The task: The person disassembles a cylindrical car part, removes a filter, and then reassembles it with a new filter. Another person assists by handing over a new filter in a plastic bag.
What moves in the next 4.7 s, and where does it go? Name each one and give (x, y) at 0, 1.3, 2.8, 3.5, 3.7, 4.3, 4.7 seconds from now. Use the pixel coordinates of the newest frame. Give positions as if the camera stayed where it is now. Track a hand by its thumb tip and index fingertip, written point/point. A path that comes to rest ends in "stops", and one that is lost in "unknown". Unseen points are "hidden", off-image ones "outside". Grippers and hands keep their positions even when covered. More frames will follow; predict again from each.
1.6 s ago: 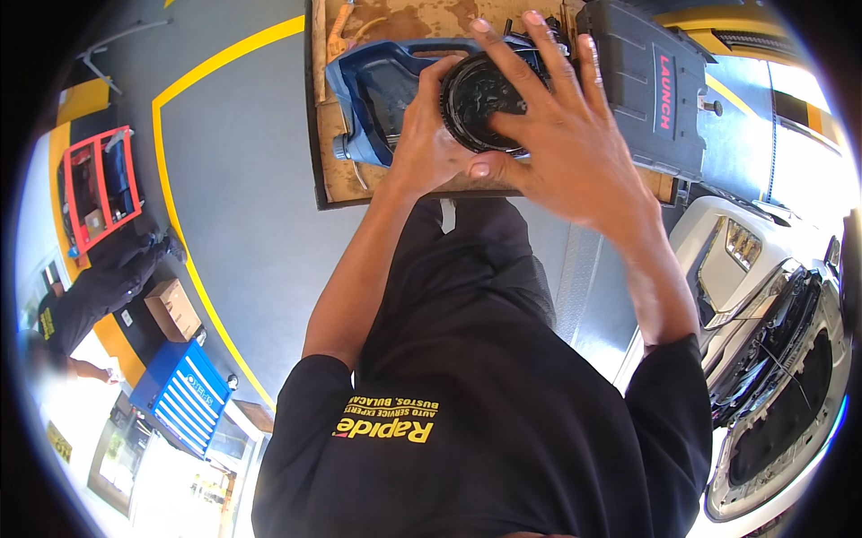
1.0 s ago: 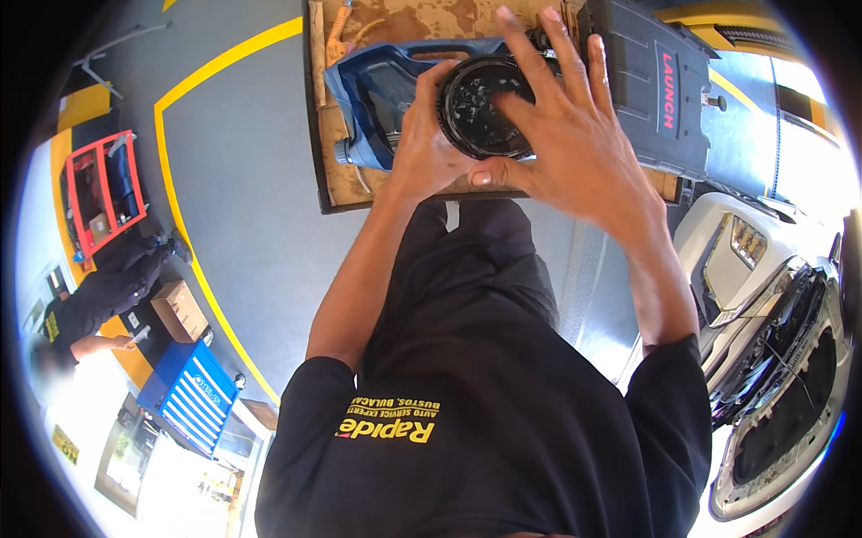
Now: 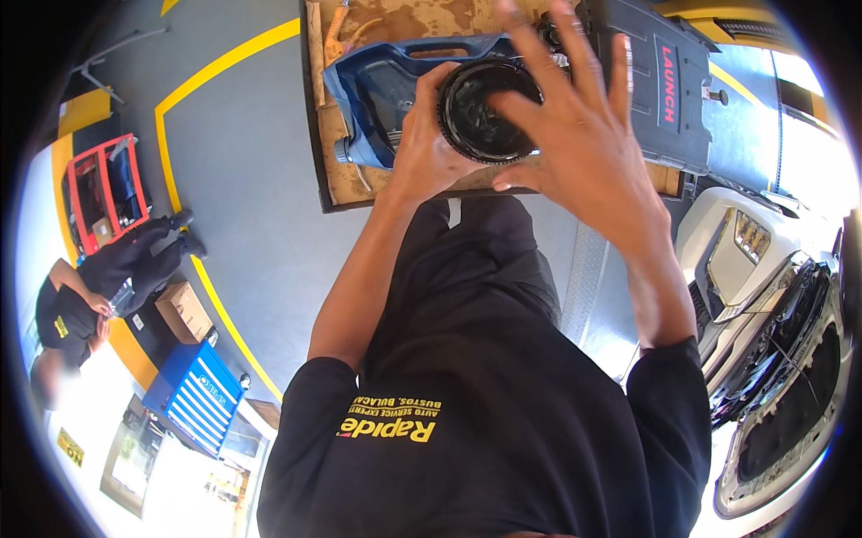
black cylindrical filter housing: (488, 109) (496, 112) (508, 106) (530, 110) stops
left hand: (504, 153)/(456, 64) (511, 156)/(470, 66) (547, 144)/(473, 72) (556, 153)/(493, 79) (555, 151)/(484, 67) (554, 160)/(487, 54) (555, 159)/(477, 59)
right hand: (502, 181)/(507, 120) (512, 201)/(501, 146) (542, 94)/(525, 59) (549, 158)/(537, 39) (531, 170)/(533, 44) (511, 172)/(546, 49) (526, 197)/(544, 41)

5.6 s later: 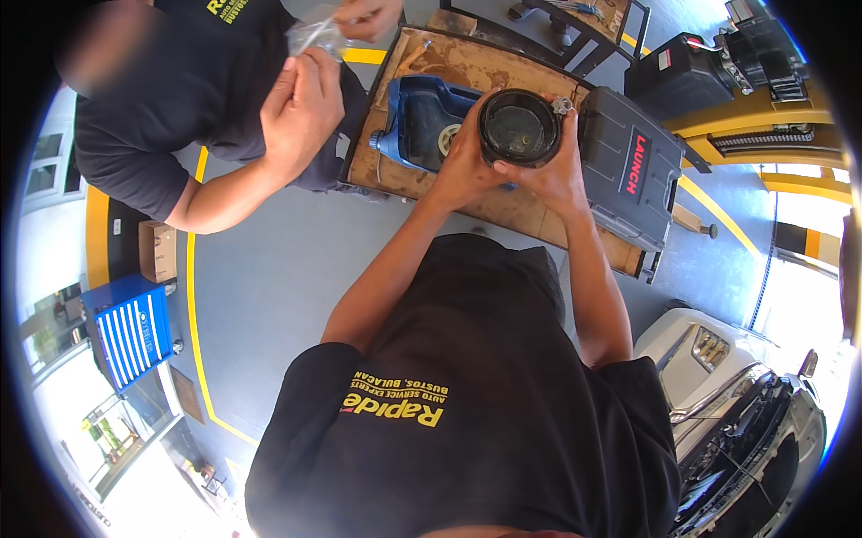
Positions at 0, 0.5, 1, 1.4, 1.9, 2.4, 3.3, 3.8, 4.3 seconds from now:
black cylindrical filter housing: (520, 129) (523, 131) (526, 115) (521, 108) (520, 113) (520, 118) (524, 124) (527, 123) (532, 124)
left hand: (526, 168)/(493, 93) (529, 176)/(496, 99) (529, 203)/(517, 142) (530, 192)/(509, 132) (530, 182)/(524, 158) (529, 183)/(527, 163) (526, 187)/(521, 164) (509, 175)/(494, 167) (512, 173)/(494, 163)
right hand: (491, 165)/(542, 98) (492, 164)/(545, 102) (492, 151)/(553, 89) (490, 143)/(549, 81) (492, 148)/(550, 81) (492, 153)/(555, 83) (503, 159)/(558, 91) (500, 160)/(554, 88) (510, 161)/(562, 86)

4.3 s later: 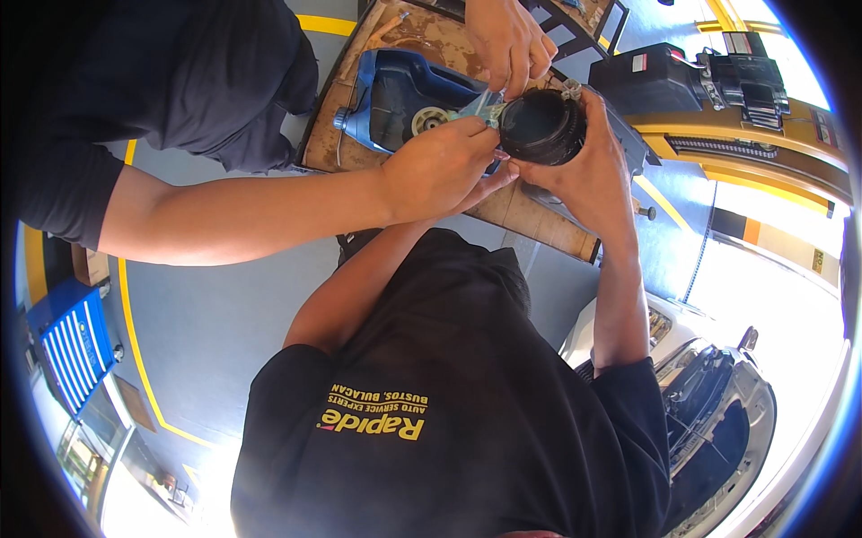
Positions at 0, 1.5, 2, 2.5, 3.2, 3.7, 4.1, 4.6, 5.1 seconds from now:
black cylindrical filter housing: (541, 126) (546, 130) (548, 130) (555, 139) (556, 141) (555, 133) (554, 135) (557, 133) (546, 134)
left hand: (511, 173)/(490, 160) (512, 177)/(497, 166) (515, 178)/(497, 166) (494, 164)/(489, 157) (481, 157)/(490, 121) (466, 152)/(475, 144) (448, 150)/(458, 148) (449, 146)/(458, 144) (448, 156)/(455, 157)
right hand: (514, 163)/(575, 93) (523, 166)/(577, 89) (525, 163)/(581, 86) (516, 165)/(577, 119) (520, 153)/(578, 127) (519, 149)/(579, 125) stops

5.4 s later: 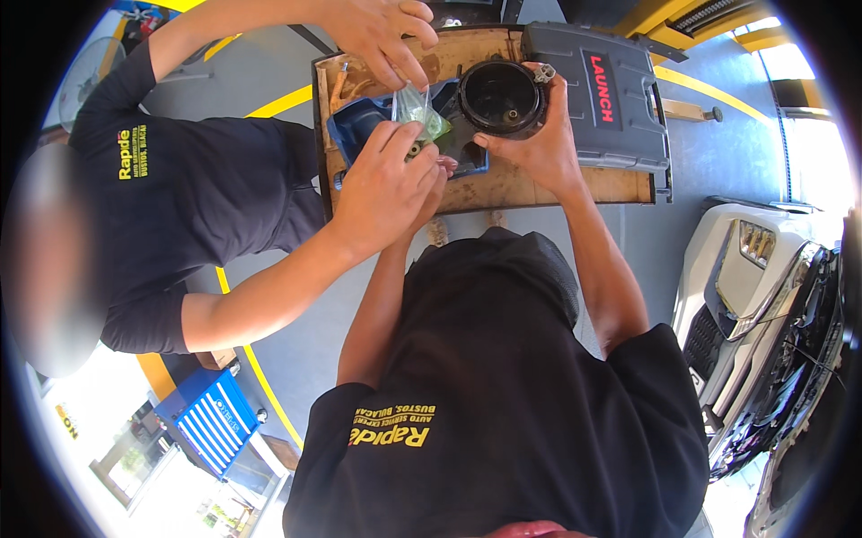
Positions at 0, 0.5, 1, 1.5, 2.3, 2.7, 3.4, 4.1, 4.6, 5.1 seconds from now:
black cylindrical filter housing: (502, 98) (490, 107) (496, 100) (490, 102) (478, 83) (461, 82) (459, 79) (456, 74) (459, 70) (455, 65)
left hand: (442, 169)/(450, 166) (439, 170)/(447, 168) (436, 172)/(445, 170) (436, 170)/(445, 167) (442, 155)/(444, 153) (444, 159)/(437, 155) (454, 162)/(443, 158) (457, 161)/(445, 160) (454, 161)/(452, 151) (477, 148)/(476, 137)
right hand: (475, 137)/(526, 67) (471, 147)/(512, 71) (471, 137)/(521, 69) (471, 141)/(517, 70) (467, 129)/(503, 32) (459, 127)/(476, 22) (471, 123)/(461, 19) (475, 113)/(440, 17) (485, 106)/(435, 12) (491, 99)/(421, 7)

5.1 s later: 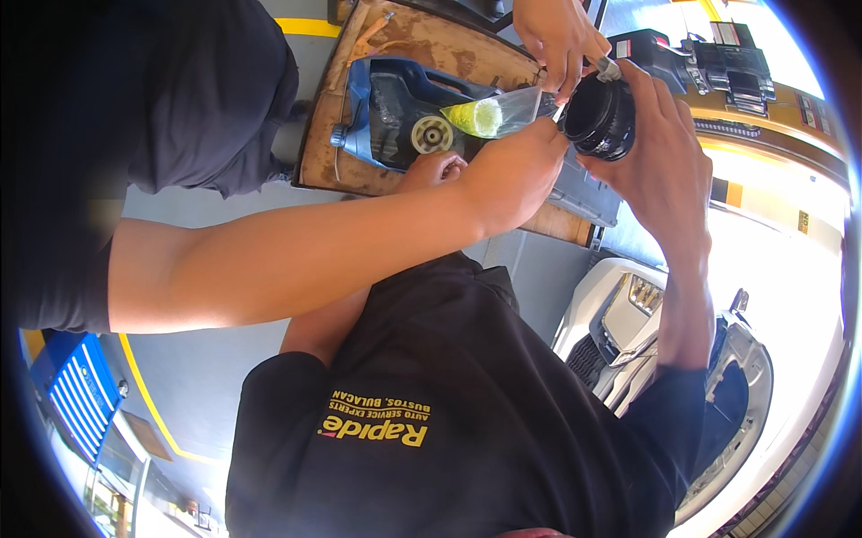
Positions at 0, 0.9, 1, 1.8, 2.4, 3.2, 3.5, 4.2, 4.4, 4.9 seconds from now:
black cylindrical filter housing: (599, 117) (565, 160) (550, 153) (487, 131) (493, 120) (509, 139) (532, 129) (495, 147) (464, 156) (449, 163)
left hand: (542, 174)/(540, 162) (563, 98)/(572, 87) (555, 99)/(565, 87) (434, 159)/(425, 123) (429, 162)/(419, 131) (462, 168)/(431, 124) (466, 172)/(444, 129) (489, 188)/(458, 114) (484, 193)/(450, 130) (470, 195)/(429, 134)
right hand: (599, 154)/(621, 66) (532, 178)/(585, 139) (521, 177)/(575, 136) (475, 153)/(514, 109) (475, 143)/(515, 101) (490, 168)/(529, 114) (504, 159)/(545, 109) (486, 187)/(526, 122) (504, 176)/(502, 130) (460, 8)/(465, 9)

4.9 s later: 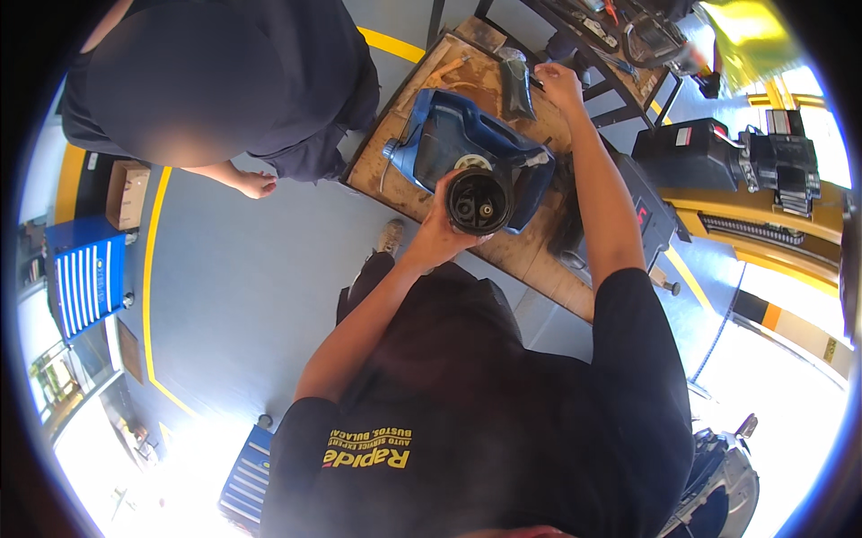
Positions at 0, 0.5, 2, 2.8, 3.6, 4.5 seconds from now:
black cylindrical filter housing: (478, 202) (460, 212) (489, 193) (480, 192) stops
tied plastic bag of dark liquid: (516, 85) (520, 89) (713, 126) (734, 156) (730, 166) (720, 126)
left hand: (490, 237)/(468, 171) (474, 251)/(449, 176) (502, 233)/(482, 162) (493, 232)/(471, 159) stops
right hand: (533, 66)/(540, 70) (508, 64)/(520, 63) (748, 99)/(734, 91) (771, 109)/(758, 100) (769, 114)/(756, 105) (754, 88)/(743, 83)

